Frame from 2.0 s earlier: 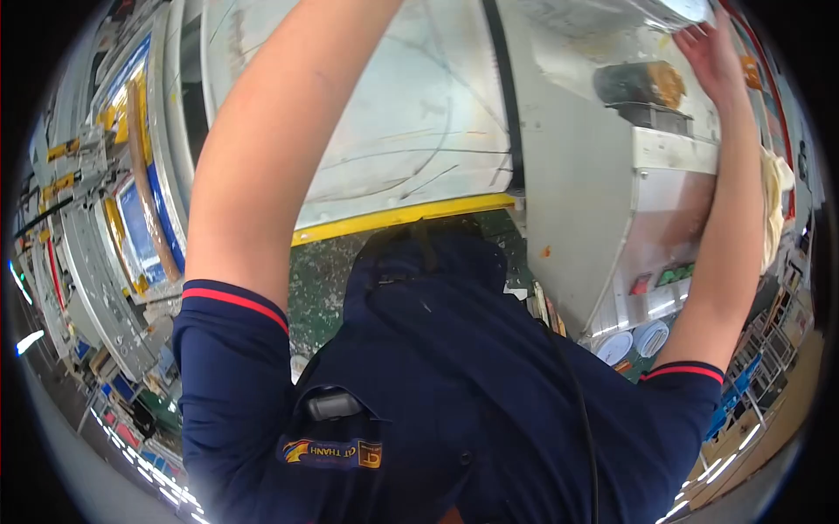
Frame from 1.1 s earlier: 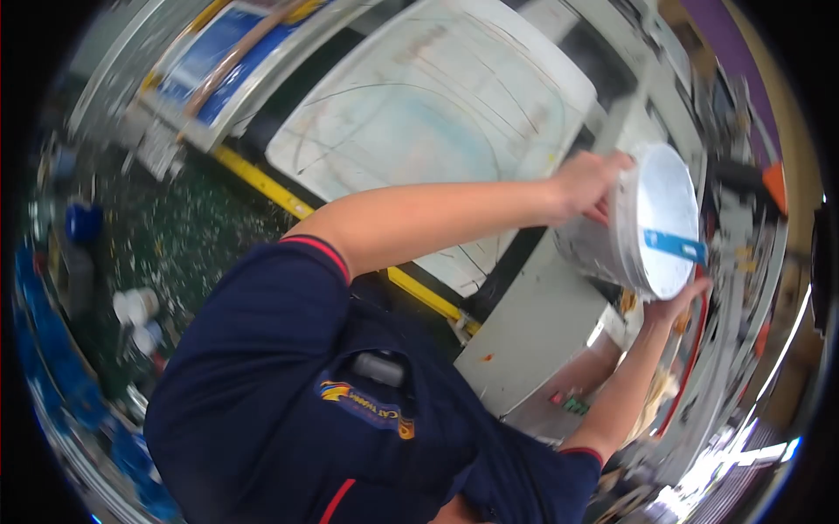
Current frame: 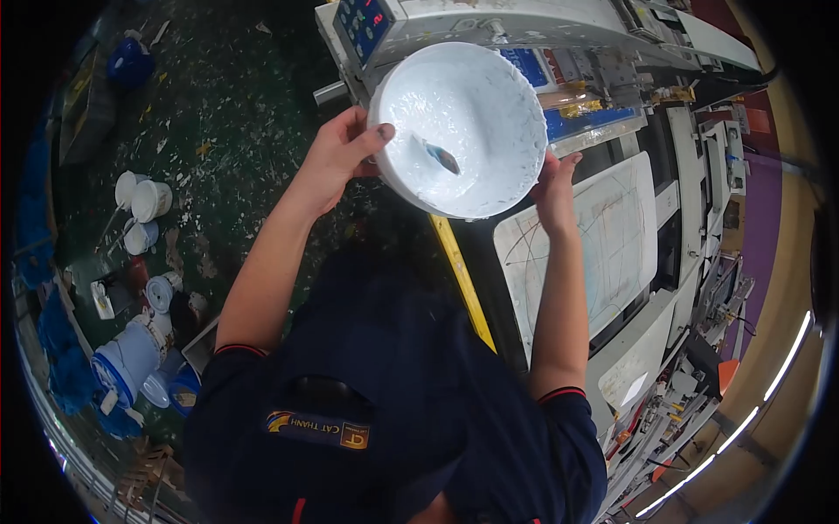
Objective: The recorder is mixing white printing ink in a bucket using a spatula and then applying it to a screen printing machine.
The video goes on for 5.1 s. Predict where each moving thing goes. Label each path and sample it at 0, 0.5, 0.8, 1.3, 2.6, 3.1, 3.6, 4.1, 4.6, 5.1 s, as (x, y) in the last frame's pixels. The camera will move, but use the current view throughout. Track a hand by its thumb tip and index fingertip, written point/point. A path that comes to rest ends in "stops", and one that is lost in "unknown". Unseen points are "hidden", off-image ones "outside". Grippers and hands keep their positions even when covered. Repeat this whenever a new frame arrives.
white plastic ink bucket: (459, 131) (450, 131) (443, 131) (437, 134) (439, 134) (437, 136) (457, 131) stops
blue-handled spatula: (435, 155) (475, 135) (524, 119) (451, 137) (473, 99) (477, 85) (443, 134) (443, 134) (463, 117) (451, 111)
left hand: (389, 124)/(387, 129) (399, 124)/(394, 132) (399, 124)/(392, 133) (401, 123)/(393, 134) (393, 124)/(387, 136) (398, 121)/(395, 130) (389, 118)/(388, 127) (332, 90)/(345, 97) (490, 89)/(485, 64) (468, 69)/(481, 38)
right hand: (576, 149)/(523, 139) (511, 100)/(515, 81) (638, 53)/(651, 45) (467, 58)/(457, 59) (556, 24)/(549, 27) (457, 69)/(453, 61) (582, 164)/(552, 150) (538, 162)/(511, 159) (542, 165)/(509, 160) (546, 165)/(509, 160)

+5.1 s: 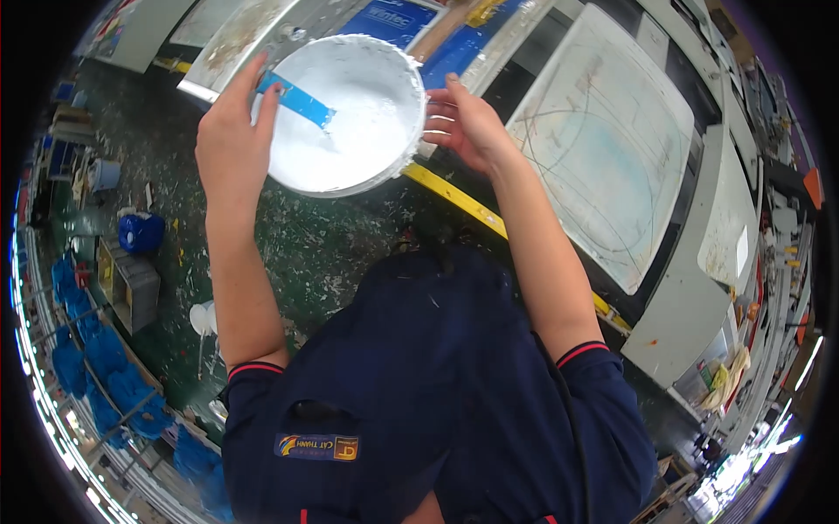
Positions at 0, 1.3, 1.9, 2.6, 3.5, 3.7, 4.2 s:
blue-handled spatula: (312, 111) (316, 112) (316, 112) (350, 132) (367, 117) (370, 113) (340, 118)
left hand: (274, 84)/(266, 57) (556, 252)/(571, 210) (439, 248)/(451, 248) (267, 131)/(280, 131) (295, 165)/(295, 167) (290, 169)/(300, 164) (295, 165)/(301, 160)
right hand: (452, 78)/(424, 100) (530, 99)/(523, 107) (427, 6)/(428, 9) (320, 91)/(328, 84) (359, 90)/(360, 85) (359, 89)/(356, 75) (302, 32)/(306, 28)

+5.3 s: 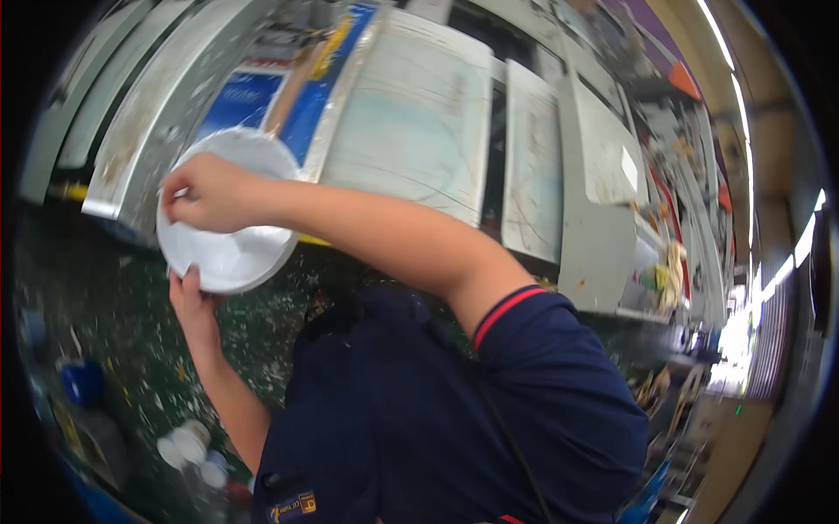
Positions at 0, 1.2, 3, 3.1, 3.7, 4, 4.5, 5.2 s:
white plastic ink bucket: (233, 225) (221, 207) (244, 194) (243, 197) (224, 229) (225, 218) (229, 213) (234, 205)
left hand: (192, 265)/(191, 250) (162, 246)/(168, 213) (198, 230)/(210, 226) (203, 229)/(211, 226) (182, 256)/(191, 249) (176, 261)/(185, 250) (180, 256)/(183, 236) (189, 254)/(191, 234)
right hand: (180, 212)/(173, 218) (235, 227)/(247, 181) (238, 237)/(243, 221) (241, 228)/(250, 211) (187, 190)/(196, 181) (201, 164)/(212, 156) (207, 178)/(228, 166) (210, 191)/(231, 178)

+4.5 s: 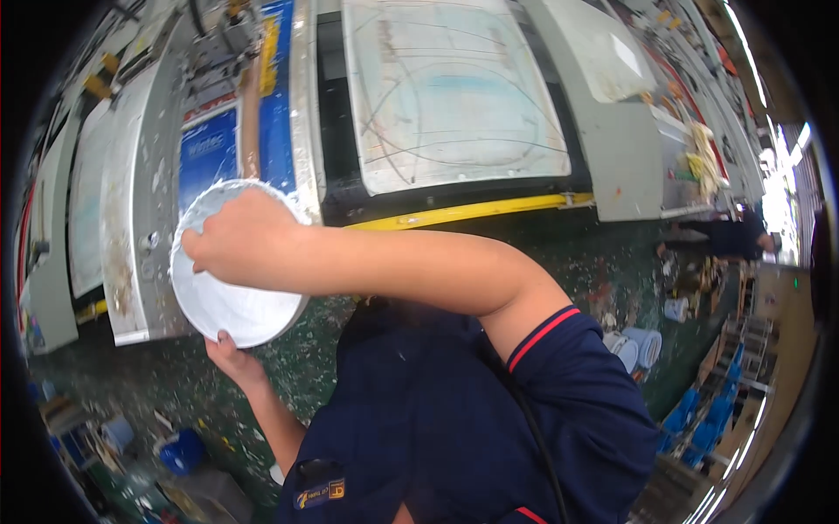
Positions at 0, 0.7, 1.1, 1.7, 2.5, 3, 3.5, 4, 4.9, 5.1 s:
blue-handled spatula: hidden hidden hidden hidden hidden hidden (209, 294) (217, 284) (250, 256) (246, 251)
left hand: (219, 332)/(214, 309) (227, 325)/(220, 303) (229, 325)/(226, 305) (224, 325)/(222, 304) (217, 323)/(220, 303) (229, 320)/(226, 303) (234, 318)/(234, 306) (234, 318)/(231, 303) (228, 319)/(231, 315) (227, 318)/(233, 316)
right hand: (202, 271)/(215, 247) (211, 280)/(223, 256) (227, 284)/(241, 263) (225, 297)/(238, 275) (219, 300)/(232, 274) (201, 298)/(219, 269) (220, 281)/(226, 259) (229, 282)/(239, 260) (274, 225)/(285, 224) (257, 208)/(266, 201)

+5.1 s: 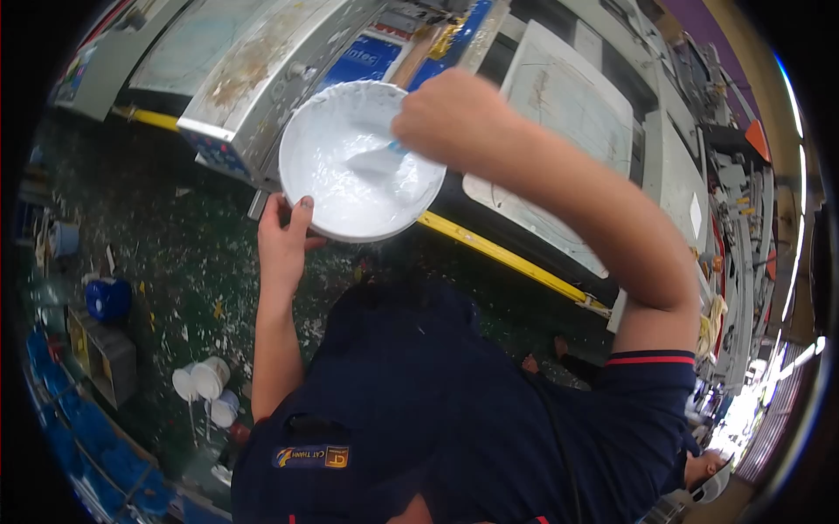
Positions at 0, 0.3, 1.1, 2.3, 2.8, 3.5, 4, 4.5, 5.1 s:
white plastic ink bucket: (362, 161) (377, 167) (415, 169) (396, 152) (372, 165) (362, 187) (360, 184) (360, 184) (402, 145)
blue-handled spatula: (389, 153) (422, 123) (450, 146) (468, 133) (464, 44) (396, 59) (466, 57) (431, 77) (455, 76)
left hand: (306, 196)/(304, 201) (336, 212)/(322, 208) (388, 221)/(364, 217) (366, 193)/(348, 204) (328, 219)/(316, 218) (313, 237)/(301, 226) (312, 233)/(301, 222) (311, 232)/(300, 225) (380, 184)/(356, 192)
right hand: (433, 129)/(440, 131) (457, 118)/(471, 107) (480, 137)/(486, 123) (500, 110)/(518, 125) (499, 38)/(514, 55) (429, 65)/(412, 54) (517, 69)/(495, 56) (464, 84)/(462, 93) (501, 56)/(508, 51)

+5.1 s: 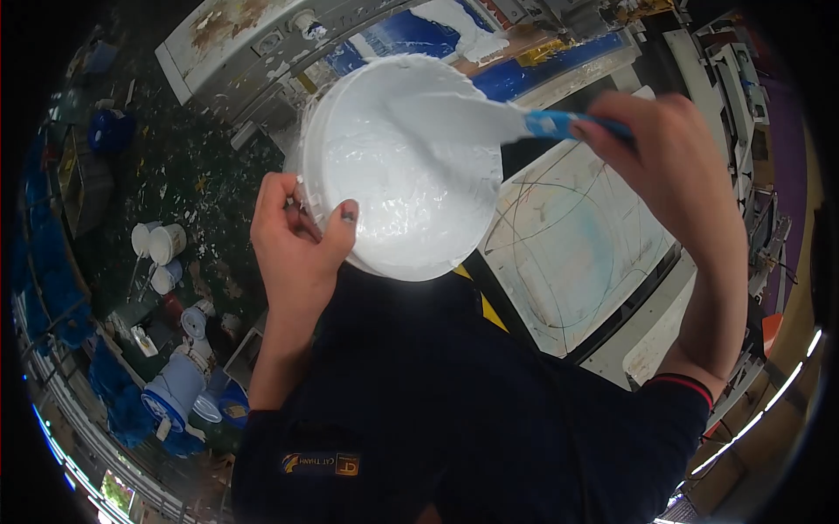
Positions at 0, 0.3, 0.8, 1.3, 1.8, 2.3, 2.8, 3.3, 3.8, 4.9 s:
white plastic ink bucket: (401, 168) (407, 170) (359, 162) (356, 172) (348, 174) (348, 174) (352, 177) (350, 175) (357, 176) (329, 168)
blue-handled spatula: (518, 122) (463, 192) (530, 150) (510, 49) (481, 44) (547, 81) (470, 86) (508, 35) (480, 15) (490, 75)
left hand: (347, 204)/(318, 198) (363, 200)/(328, 191) (265, 194)/(274, 189) (255, 208)/(271, 196) (267, 209)/(267, 193) (250, 210)/(259, 195) (256, 215)/(262, 194) (256, 212)/(268, 198) (262, 209)/(271, 194) (235, 206)/(254, 195)
right hand: (593, 138)/(606, 136) (509, 186)/(525, 199) (589, 162)/(588, 186) (546, 74)/(544, 77) (514, 69)/(505, 47) (591, 135)/(582, 107) (525, 121)/(513, 99) (581, 44)/(557, 28) (535, 7)/(532, 0) (519, 100)/(511, 110)

